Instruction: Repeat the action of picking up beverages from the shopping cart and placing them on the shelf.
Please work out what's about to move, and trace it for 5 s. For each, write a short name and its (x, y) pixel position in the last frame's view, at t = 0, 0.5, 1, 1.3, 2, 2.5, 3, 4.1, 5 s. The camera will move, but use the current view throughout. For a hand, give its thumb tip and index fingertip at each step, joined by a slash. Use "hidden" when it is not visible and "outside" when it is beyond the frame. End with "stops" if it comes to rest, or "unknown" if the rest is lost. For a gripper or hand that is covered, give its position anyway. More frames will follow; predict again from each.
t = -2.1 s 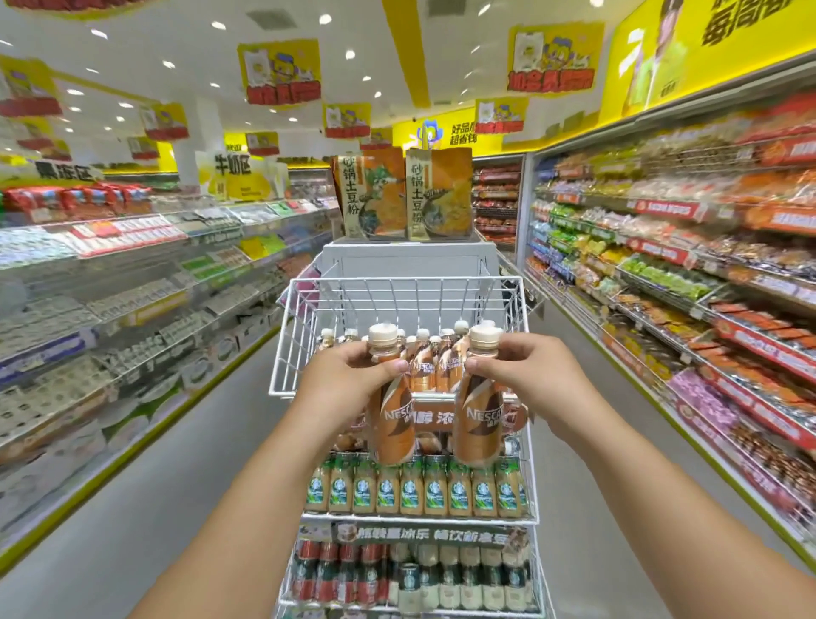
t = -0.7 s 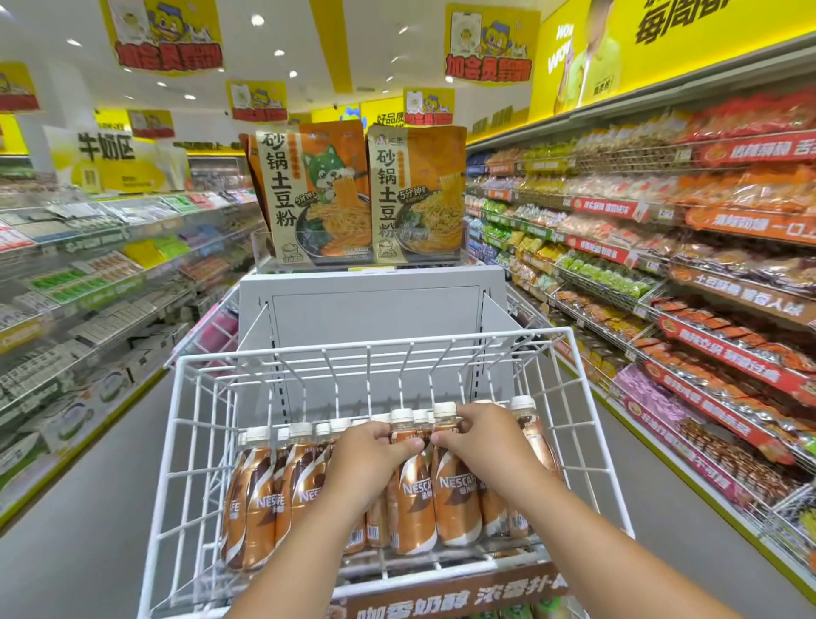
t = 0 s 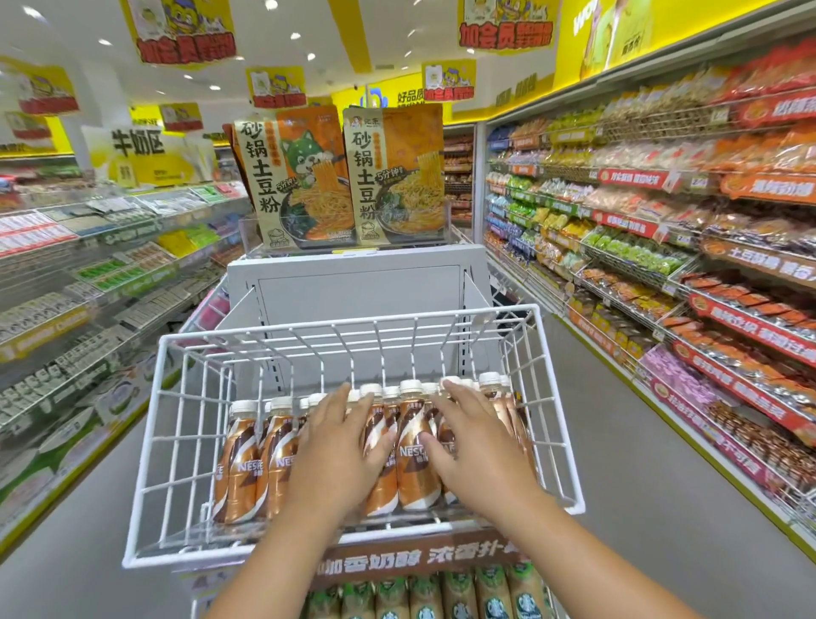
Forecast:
left hand: (394, 425)/(370, 382) (442, 524)/(409, 459) outside/(459, 564) outside unknown
right hand: (423, 426)/(432, 383) (472, 528)/(482, 458) outside/(624, 615) outside unknown

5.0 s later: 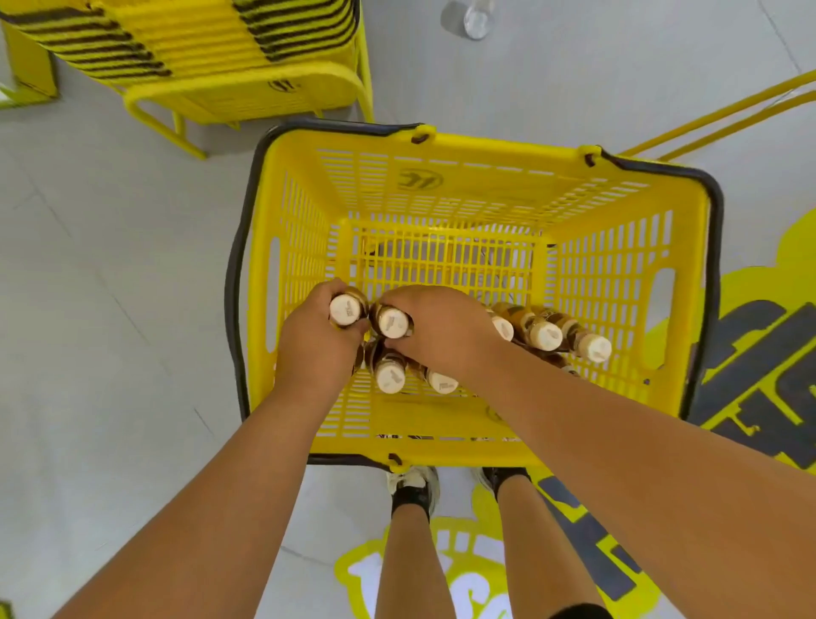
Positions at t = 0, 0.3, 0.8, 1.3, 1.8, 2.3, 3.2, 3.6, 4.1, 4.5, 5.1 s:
Nescafe coffee bottle: (348, 308) (349, 309) (328, 289) hidden hidden hidden hidden hidden hidden hidden hidden
Nescafe coffee bottle: (390, 319) (392, 320) (508, 292) hidden hidden hidden hidden hidden hidden hidden hidden
left hand: (365, 321)/(349, 286) (363, 317)/(354, 288) (369, 300)/(321, 238) unknown
right hand: (388, 333)/(382, 314) (392, 330)/(387, 317) (494, 341)/(503, 265) unknown

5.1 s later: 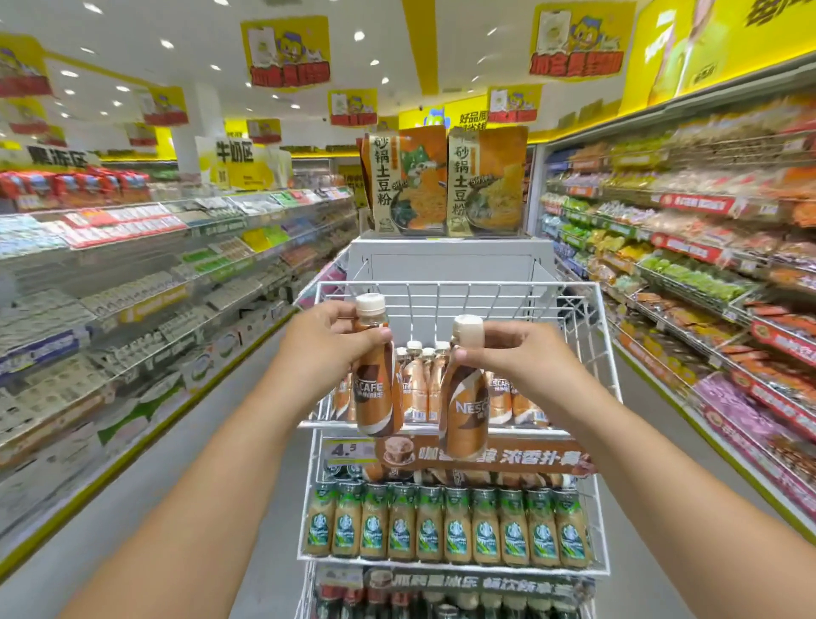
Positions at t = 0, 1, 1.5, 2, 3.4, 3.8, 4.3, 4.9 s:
Nescafe coffee bottle: (375, 371) (392, 379) (394, 385) (395, 380) (395, 380) hidden hidden hidden
Nescafe coffee bottle: (464, 394) (430, 387) (429, 389) (427, 381) (427, 381) hidden hidden hidden
left hand: (388, 335)/(376, 318) (403, 346)/(394, 343) (407, 343)/(390, 325) (415, 359)/(399, 328) outside unknown
right hand: (453, 356)/(455, 341) (413, 347)/(431, 335) (422, 344)/(438, 332) (445, 368)/(454, 341) outside unknown

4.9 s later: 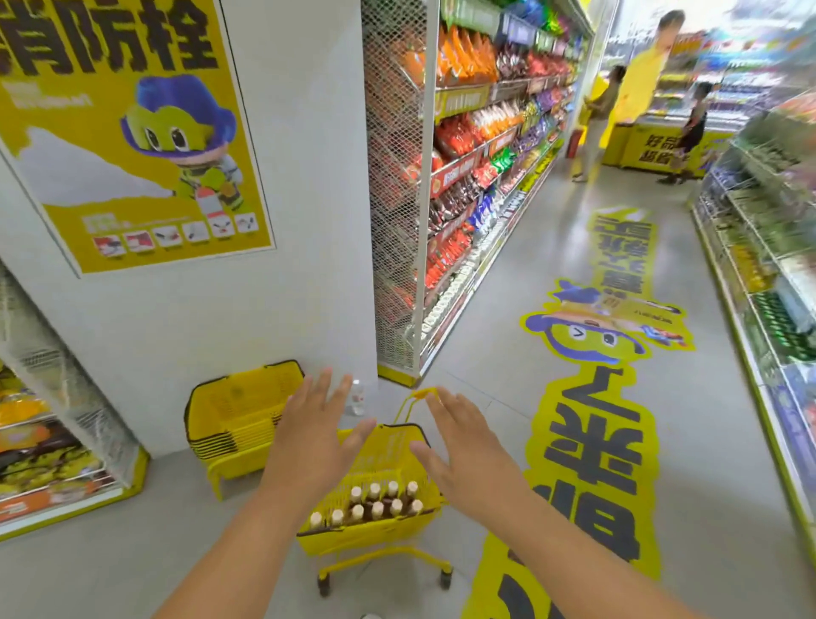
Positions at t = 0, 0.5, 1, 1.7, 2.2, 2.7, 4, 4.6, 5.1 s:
Nescafe coffee bottle: (356, 496) (356, 496) (356, 496) (356, 493) (356, 499) (352, 465) (383, 221) (322, 236) hidden
Nescafe coffee bottle: (374, 494) (374, 494) (374, 494) (373, 489) (374, 496) (374, 463) (446, 218) (384, 209) (132, 478)
left hand: (371, 418)/(345, 374) (355, 334)/(338, 320) (355, 380)/(337, 372) (361, 500)/(351, 482) (359, 504)/(357, 488) (358, 468)/(353, 458) (377, 207)/(373, 201) (290, 222)/(280, 213) unknown
right hand: (421, 445)/(431, 387) (397, 335)/(407, 316) (382, 381)/(388, 374) (374, 493)/(376, 480) (373, 499)/(370, 490) (370, 466)/(373, 458) (438, 208)/(436, 199) (364, 192)/(360, 175) outside

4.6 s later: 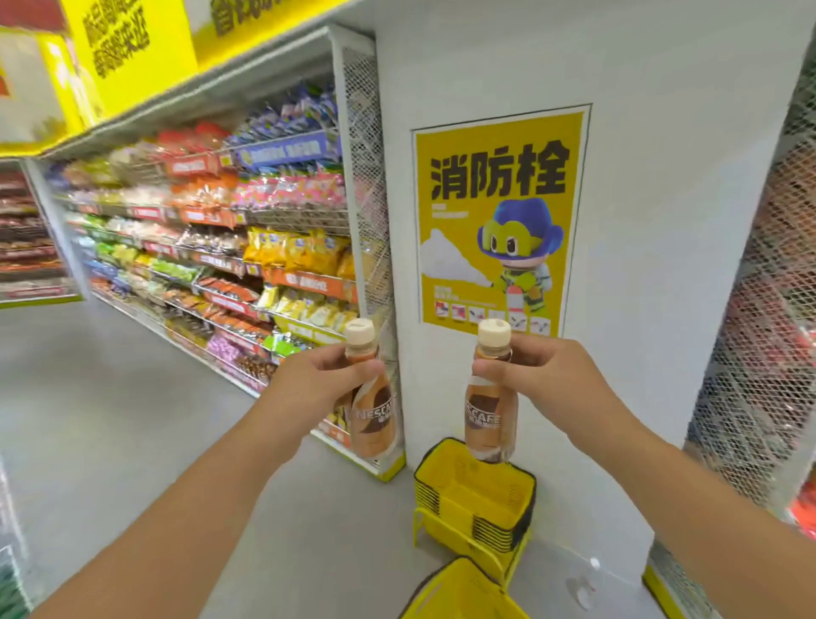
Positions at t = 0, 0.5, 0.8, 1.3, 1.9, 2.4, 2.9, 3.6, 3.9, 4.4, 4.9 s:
Nescafe coffee bottle: (369, 396) outside outside outside outside outside outside outside outside outside outside
Nescafe coffee bottle: (491, 397) (81, 479) outside outside outside outside outside outside outside outside outside
left hand: (378, 366)/(381, 354) outside outside outside outside outside outside outside outside outside outside
right hand: (478, 366)/(480, 346) outside outside outside outside outside outside outside outside outside outside

